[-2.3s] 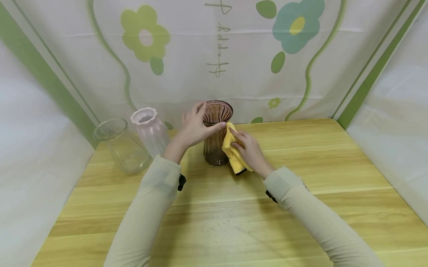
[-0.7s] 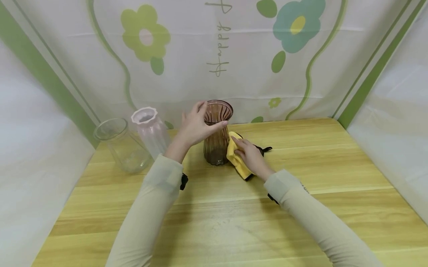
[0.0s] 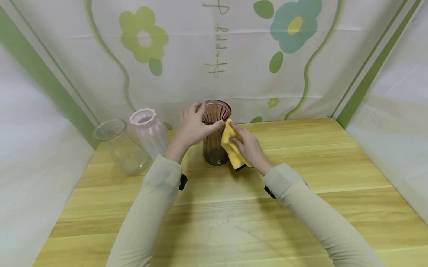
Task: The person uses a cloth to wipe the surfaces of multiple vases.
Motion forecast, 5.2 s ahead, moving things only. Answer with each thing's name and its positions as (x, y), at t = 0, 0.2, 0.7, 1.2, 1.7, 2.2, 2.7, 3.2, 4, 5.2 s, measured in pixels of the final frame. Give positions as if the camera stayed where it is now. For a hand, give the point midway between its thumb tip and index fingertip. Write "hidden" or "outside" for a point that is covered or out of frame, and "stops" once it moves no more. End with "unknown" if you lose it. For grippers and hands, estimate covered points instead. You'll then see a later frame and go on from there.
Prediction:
yellow cloth: (233, 146) (230, 144) (236, 154) (236, 153) (232, 147) (239, 159) (234, 147) (237, 154) (233, 146) (234, 148)
right hand: (230, 130) (228, 127) (230, 142) (231, 138) (229, 134) (233, 148) (230, 132) (232, 141) (231, 131) (231, 134)

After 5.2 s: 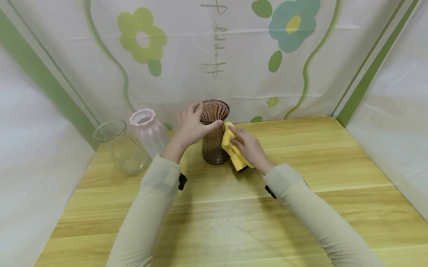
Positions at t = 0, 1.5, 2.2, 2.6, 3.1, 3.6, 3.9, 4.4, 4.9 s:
brown ribbed glass vase: (215, 133) (214, 132) (214, 125) (213, 122) (210, 121) stops
yellow cloth: (233, 148) (237, 156) (240, 150) (241, 149) (240, 149) (238, 148) (236, 146) stops
left hand: (211, 111) (211, 108) (211, 100) (208, 98) (207, 96) (203, 92) (178, 98) (146, 110) (145, 112)
right hand: (230, 133) (232, 145) (238, 138) (239, 136) (238, 136) (237, 135) (235, 132) stops

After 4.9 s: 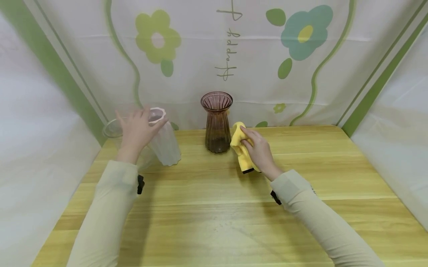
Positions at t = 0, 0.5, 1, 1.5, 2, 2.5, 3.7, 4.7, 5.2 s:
pink and white ribbed vase: (164, 138) (168, 138) (173, 139) (181, 140) (189, 141) (197, 142) (212, 146) (215, 146) (217, 146)
yellow cloth: (241, 148) (239, 147) (236, 148) (234, 149) (230, 151) (224, 154) (226, 150) stops
left hand: (156, 111) (159, 111) (166, 112) (175, 114) (182, 114) (192, 116) (211, 119) (215, 120) (215, 121)
right hand: (241, 134) (240, 134) (236, 134) (233, 134) (228, 137) (220, 140) (224, 139) (223, 140) (226, 142)

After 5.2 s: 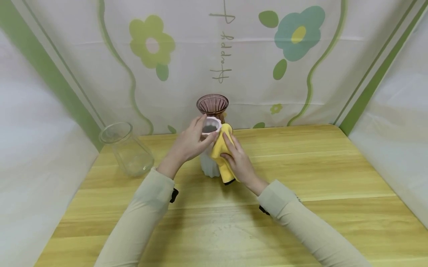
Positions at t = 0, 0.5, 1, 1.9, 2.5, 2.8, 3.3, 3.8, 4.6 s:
yellow cloth: (223, 154) (226, 163) (229, 170) (228, 163) (227, 153) (228, 158) (232, 171) (230, 158) (232, 169)
right hand: (222, 144) (225, 151) (225, 157) (226, 150) (225, 138) (227, 145) (227, 159) (228, 143) (227, 155)

